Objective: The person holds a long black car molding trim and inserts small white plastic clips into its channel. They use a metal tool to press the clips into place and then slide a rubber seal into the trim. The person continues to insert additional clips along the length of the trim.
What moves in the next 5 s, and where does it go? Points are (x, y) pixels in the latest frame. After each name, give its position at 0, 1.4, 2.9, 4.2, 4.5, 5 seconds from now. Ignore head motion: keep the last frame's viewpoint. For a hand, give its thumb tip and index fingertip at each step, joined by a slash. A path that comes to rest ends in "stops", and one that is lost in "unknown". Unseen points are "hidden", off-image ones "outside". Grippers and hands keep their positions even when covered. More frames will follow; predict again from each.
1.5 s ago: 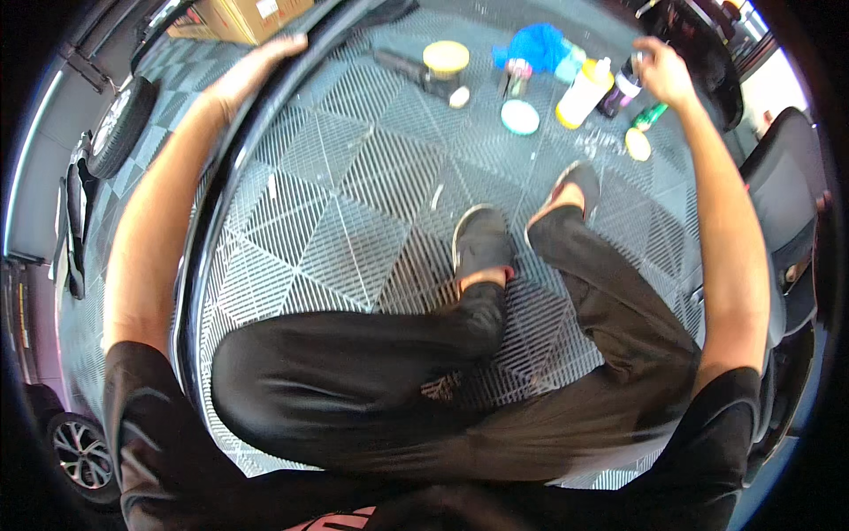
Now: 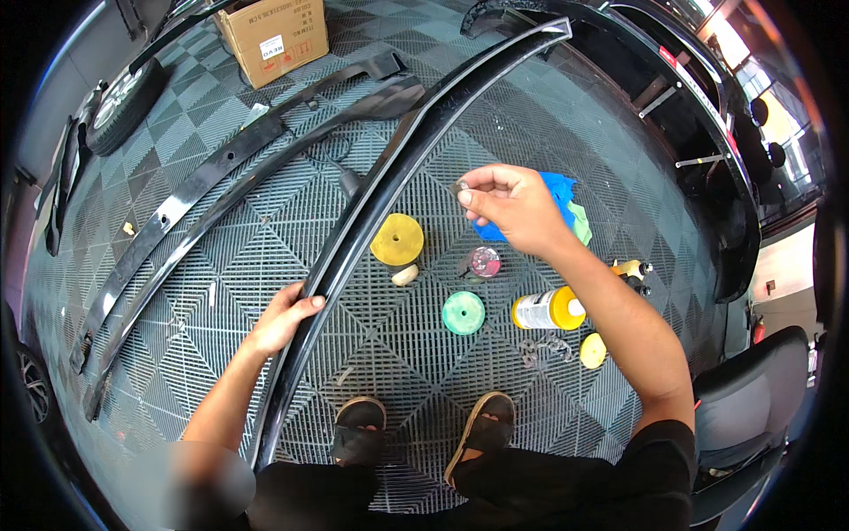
long black car molding trim: (371, 206) (401, 244) (404, 250) (401, 248) (398, 238) (389, 238)
small metal razor blade: (462, 189) (454, 167) (454, 164) (444, 171) (443, 159) (429, 158)
left hand: (322, 298)/(326, 298) (343, 352)/(335, 357) (346, 359)/(351, 324) (348, 360)/(351, 329) (349, 352)/(352, 319) (345, 342)/(351, 319)
right hand: (464, 194)/(459, 182) (458, 168)/(455, 147) (463, 160)/(462, 144) (454, 170)/(453, 161) (451, 159)/(450, 149) (442, 158)/(443, 142)

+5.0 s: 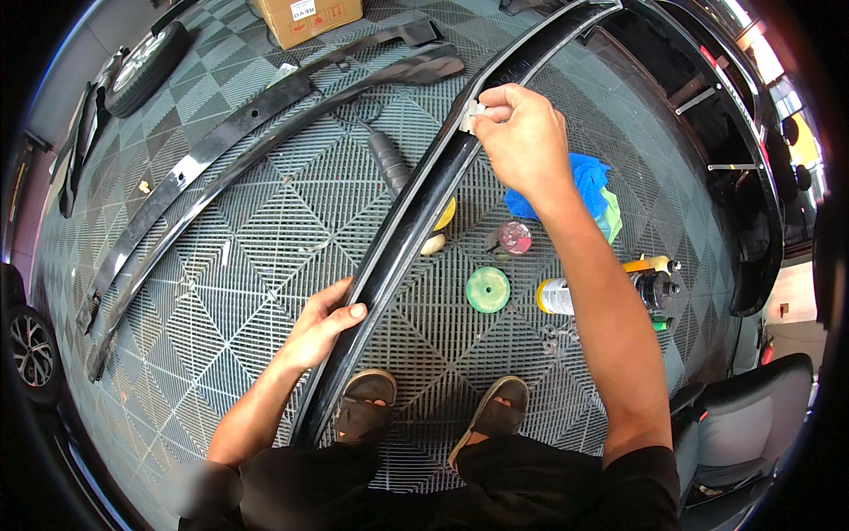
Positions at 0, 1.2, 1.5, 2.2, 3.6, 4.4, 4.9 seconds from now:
long black car molding trim: (422, 199) (419, 200) (416, 197) (429, 183) (428, 245) (476, 257) (478, 262)
small metal razor blade: (472, 117) (467, 121) (464, 115) (530, 118) (643, 116) (661, 158) (672, 181)
left hand: (366, 309)/(373, 284) (362, 307)/(371, 289) (361, 305)/(369, 288) (340, 319)/(352, 299) (266, 418)/(265, 391) (479, 299)/(471, 246) (461, 316)/(452, 253)
right hand: (486, 118)/(488, 102) (474, 119)/(474, 109) (473, 113)/(471, 101) (542, 112)/(529, 103) (652, 112)/(645, 113) (671, 153)/(659, 141) (680, 185)/(676, 166)

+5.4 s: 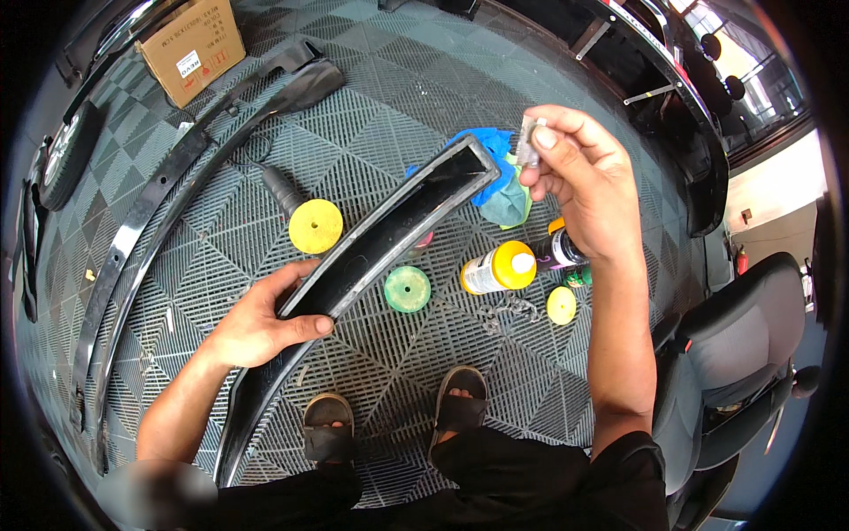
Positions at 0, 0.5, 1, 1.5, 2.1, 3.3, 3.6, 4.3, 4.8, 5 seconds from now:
long black car molding trim: (352, 265) (345, 272) (342, 277) (341, 278) (337, 279) (330, 278) (332, 273) (331, 271) (334, 267) (337, 264)
small metal razor blade: (529, 141) (502, 163) (488, 169) (483, 170) (481, 170) (466, 166) (473, 157) (468, 153) (477, 152) (476, 150)
left hand: (334, 329)/(326, 271) (334, 328)/(326, 268) (340, 328)/(329, 269) (338, 326)/(329, 269) (337, 323)/(326, 267) (334, 325)/(327, 266) (335, 320)/(328, 262) (338, 317)/(328, 255) (341, 309)/(325, 249) (341, 306)/(323, 244)
right hand: (537, 135)/(524, 118) (513, 170)/(507, 151) (500, 179)/(497, 165) (496, 175)/(497, 154) (490, 183)/(499, 156) (473, 188)/(481, 150) (477, 182)/(488, 144) (474, 176)/(486, 138) stops

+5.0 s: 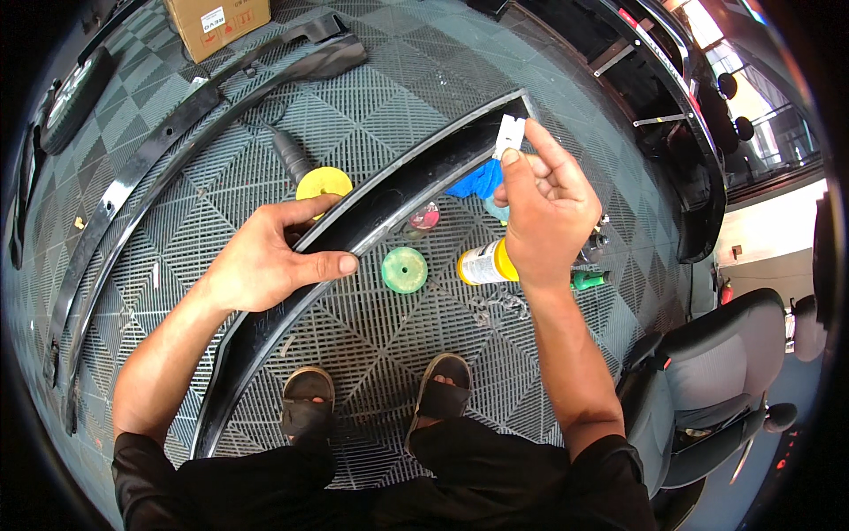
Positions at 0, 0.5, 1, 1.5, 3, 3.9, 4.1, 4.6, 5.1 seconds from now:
small metal razor blade: (509, 135) (504, 139) (508, 123) (494, 130) (495, 131) (499, 119) (500, 120) (498, 129) (490, 136)
right hand: (510, 157)/(525, 125) (503, 159)/(520, 127) (506, 143)/(524, 109) (494, 152)/(509, 114) (501, 151)/(504, 115) (508, 139)/(512, 104) (511, 135)/(516, 103) (508, 147)/(507, 116) (500, 151)/(503, 119)

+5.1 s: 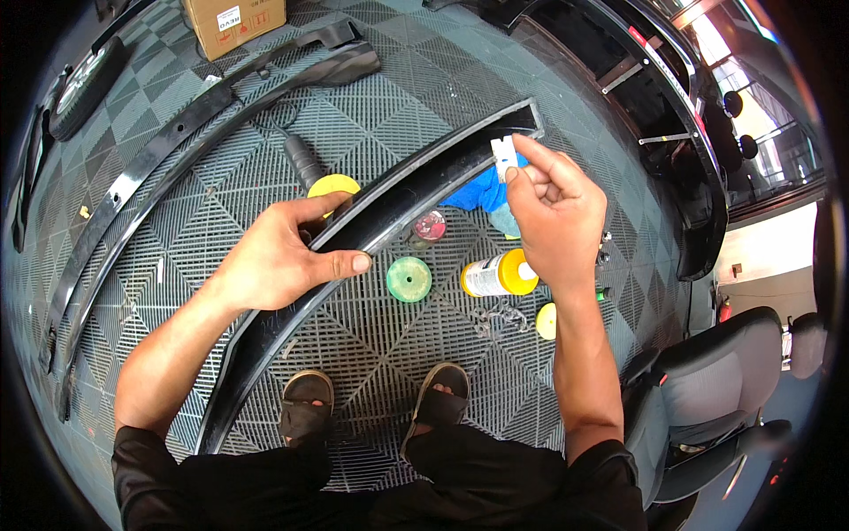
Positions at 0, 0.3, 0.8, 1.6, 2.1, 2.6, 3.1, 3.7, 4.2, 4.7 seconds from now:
right hand: (513, 170)/(517, 139) (514, 166)/(518, 135) (507, 169)/(520, 133) (513, 164)/(523, 130) (508, 166)/(518, 136) (505, 166)/(514, 139) (500, 169)/(509, 137) (503, 165)/(517, 133) (504, 164)/(521, 144) (510, 163)/(512, 158)

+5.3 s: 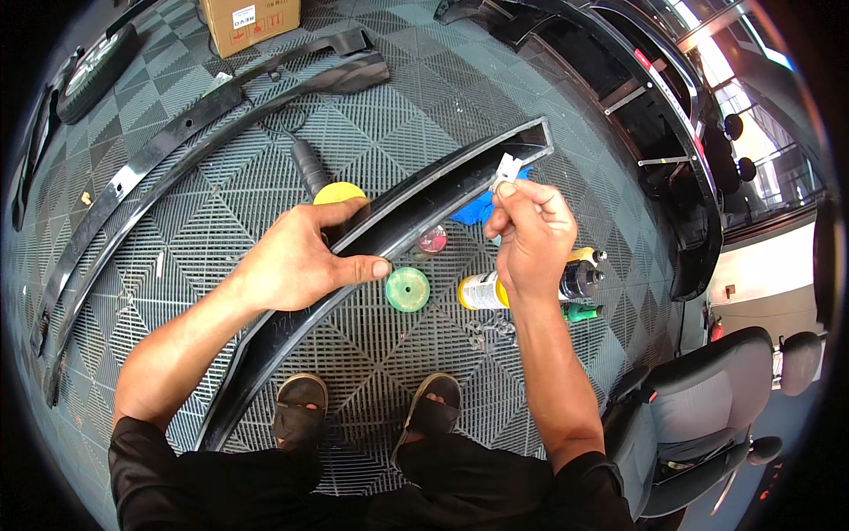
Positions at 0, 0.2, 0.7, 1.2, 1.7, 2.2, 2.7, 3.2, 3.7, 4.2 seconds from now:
long black car molding trim: (381, 231) (380, 228) (381, 220) (379, 219) (380, 212) (376, 209) (376, 207) (369, 209) (394, 228) (399, 221)
small metal razor blade: (507, 171) (505, 169) (503, 157) (496, 156) (493, 153) (486, 152) (499, 142) (509, 142) (528, 82) (535, 91)
left hand: (380, 272)/(364, 210) (381, 268)/(362, 206) (382, 260)/(362, 197) (385, 255)/(363, 202) (387, 248)/(365, 196) (384, 246)/(361, 194) (376, 246)/(358, 184) (375, 245)/(365, 203) (383, 274)/(382, 248) (373, 287)/(371, 198)
right hand: (510, 187)/(511, 185) (509, 185)/(511, 182) (509, 173)/(511, 174) (502, 171)/(506, 171) (497, 168)/(501, 161) (491, 169)/(496, 158) (503, 159)/(513, 142) (515, 158)/(529, 131) (534, 91)/(522, 81) (542, 96)/(528, 93)

